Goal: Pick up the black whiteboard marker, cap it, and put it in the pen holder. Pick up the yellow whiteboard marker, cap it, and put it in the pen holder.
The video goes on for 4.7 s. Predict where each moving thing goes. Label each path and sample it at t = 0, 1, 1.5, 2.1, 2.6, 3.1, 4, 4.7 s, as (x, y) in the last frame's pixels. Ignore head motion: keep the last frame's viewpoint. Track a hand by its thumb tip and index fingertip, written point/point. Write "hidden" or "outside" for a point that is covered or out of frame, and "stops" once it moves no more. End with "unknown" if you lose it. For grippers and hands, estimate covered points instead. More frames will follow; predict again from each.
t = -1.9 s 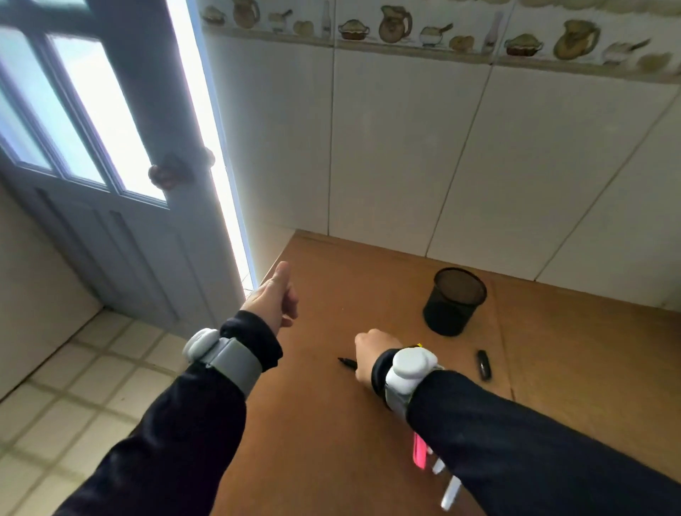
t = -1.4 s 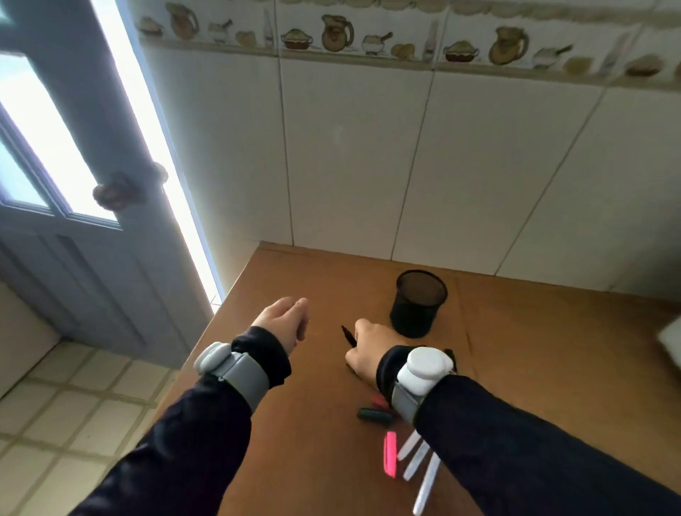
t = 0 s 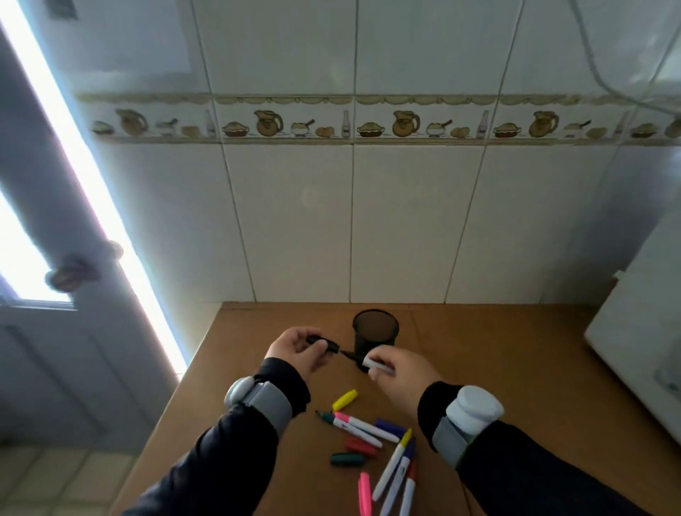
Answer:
black whiteboard marker: (370, 363) (370, 310) (375, 335) stops
black marker cap: (325, 344) (362, 293) (366, 315) stops
yellow whiteboard marker: (392, 465) (392, 465) (392, 465) (375, 461) (410, 355) (390, 348) (352, 366) (367, 334)
yellow marker cap: (345, 400) (345, 400) (345, 400) (345, 400) (349, 397) (343, 365) (325, 345) (358, 318)
left hand: (322, 347)/(321, 335) (288, 421)/(292, 384) (293, 424)/(293, 392) (292, 417)/(297, 398) (349, 392)/(341, 385) (346, 373)/(346, 364) (335, 352)/(330, 327) (294, 411)/(297, 389)
right hand: (369, 364)/(362, 361) (368, 314)/(372, 315) (389, 434)/(375, 432) (382, 449)/(372, 445) (409, 353)/(409, 349) (397, 337)/(394, 339) (355, 370)/(350, 361) (367, 321)/(371, 320)

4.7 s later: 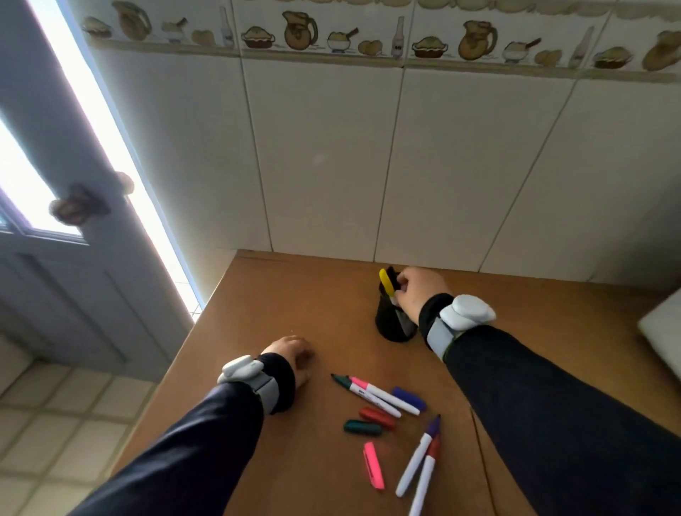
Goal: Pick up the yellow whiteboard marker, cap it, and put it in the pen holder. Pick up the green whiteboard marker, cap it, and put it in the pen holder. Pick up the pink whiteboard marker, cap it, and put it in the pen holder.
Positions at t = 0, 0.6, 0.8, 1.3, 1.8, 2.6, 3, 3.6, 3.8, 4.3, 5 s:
green whiteboard marker: (365, 395) (343, 383) (342, 378) (385, 345) (425, 368) (404, 358) (396, 321) (401, 294) (400, 298) (397, 306) (397, 306)
green marker cap: (363, 427) (363, 427) (363, 427) (363, 427) (362, 420) (378, 352) (371, 313) (396, 276) (387, 285) stops
pink whiteboard marker: (384, 395) (384, 395) (384, 395) (384, 395) (384, 395) (384, 395) (384, 395) (384, 395) (384, 395) (384, 395) (413, 370)
left hand: (309, 371)/(314, 349) (262, 393)/(272, 378) (238, 403)/(250, 385) (341, 416)/(349, 403) (363, 419)/(366, 404) (374, 346)/(379, 336) (355, 335)/(344, 312) (336, 396)/(331, 345) (336, 396)/(331, 347) (306, 406)/(310, 377) (359, 460)/(371, 428)
right hand: (397, 286)/(400, 285) (353, 387)/(355, 382) (348, 383)/(353, 375) (390, 350)/(394, 350) (428, 368)/(426, 366) (404, 355)/(400, 350) (395, 322)/(392, 317) (400, 284)/(407, 283) (398, 310)/(397, 310) (400, 397)/(397, 397) (412, 368)/(420, 371)

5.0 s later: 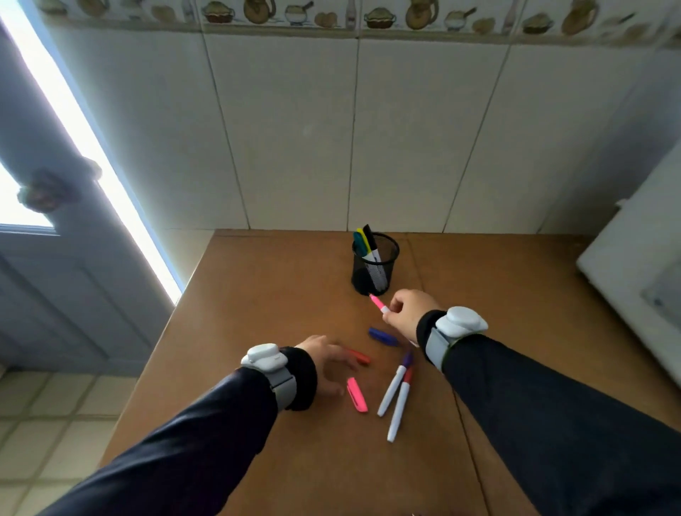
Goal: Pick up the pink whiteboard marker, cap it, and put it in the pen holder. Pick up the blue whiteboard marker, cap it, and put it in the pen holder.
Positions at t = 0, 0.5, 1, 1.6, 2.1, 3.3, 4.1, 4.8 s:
pink whiteboard marker: (387, 313) (414, 313) (379, 300) (369, 297) (371, 238) (372, 259) stops
pink marker cap: (356, 395) (375, 331) (339, 288) (349, 287) (366, 215) (364, 239) stops
blue whiteboard marker: (395, 384) (395, 384) (395, 384) (395, 384) (395, 384) (394, 355) (391, 315) (343, 302)
blue marker cap: (383, 336) (383, 336) (383, 336) (383, 336) (383, 336) (383, 336) (344, 298) (322, 293)
left hand: (345, 392)/(354, 367) (373, 324)/(371, 320) (335, 279)/(327, 281) (346, 279)/(344, 279) (332, 344)/(327, 306) (337, 340)/(338, 327) (344, 301)/(340, 295) (318, 289)/(308, 286)
right hand: (386, 312)/(393, 314) (412, 313)/(419, 316) (380, 300)/(380, 300) (366, 293)/(366, 300) (369, 237)/(373, 237) (393, 347)/(401, 357) (398, 320)/(392, 318) (348, 305)/(344, 306)

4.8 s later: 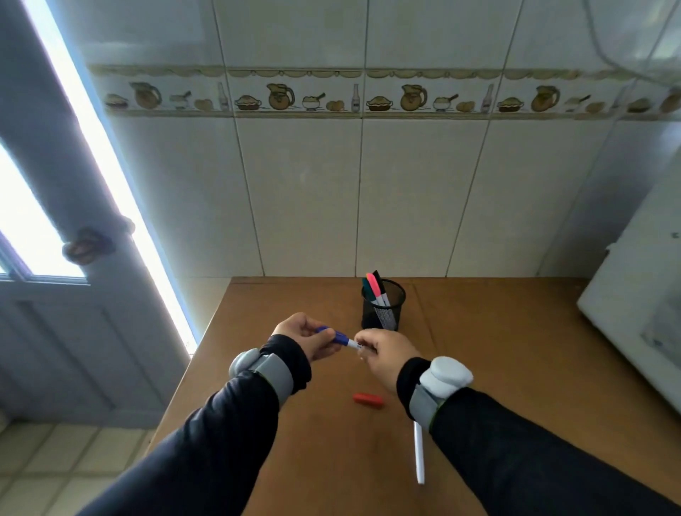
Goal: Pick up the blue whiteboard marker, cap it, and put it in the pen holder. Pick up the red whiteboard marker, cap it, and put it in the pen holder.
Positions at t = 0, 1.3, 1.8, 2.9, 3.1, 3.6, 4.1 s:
blue whiteboard marker: (354, 345) (375, 308) stops
blue marker cap: (335, 336) (365, 289) stops
red whiteboard marker: (419, 449) (419, 445) (418, 385) (377, 340) (380, 342) (379, 292) (383, 313)
red marker cap: (368, 399) (368, 399) (368, 399) (361, 338) (361, 338) (373, 273) (374, 299)
left hand: (332, 332)/(322, 330) (343, 394)/(343, 370) (361, 404)/(366, 380) (356, 331)/(360, 326) (357, 335)/(354, 313) (350, 388)/(346, 345) (347, 375)/(343, 350)
right hand: (359, 348)/(356, 349) (405, 406)/(422, 414) (413, 370)/(418, 383) (375, 334)/(376, 340) (377, 326)/(378, 333) (377, 285)/(380, 283) (383, 374)/(380, 364)

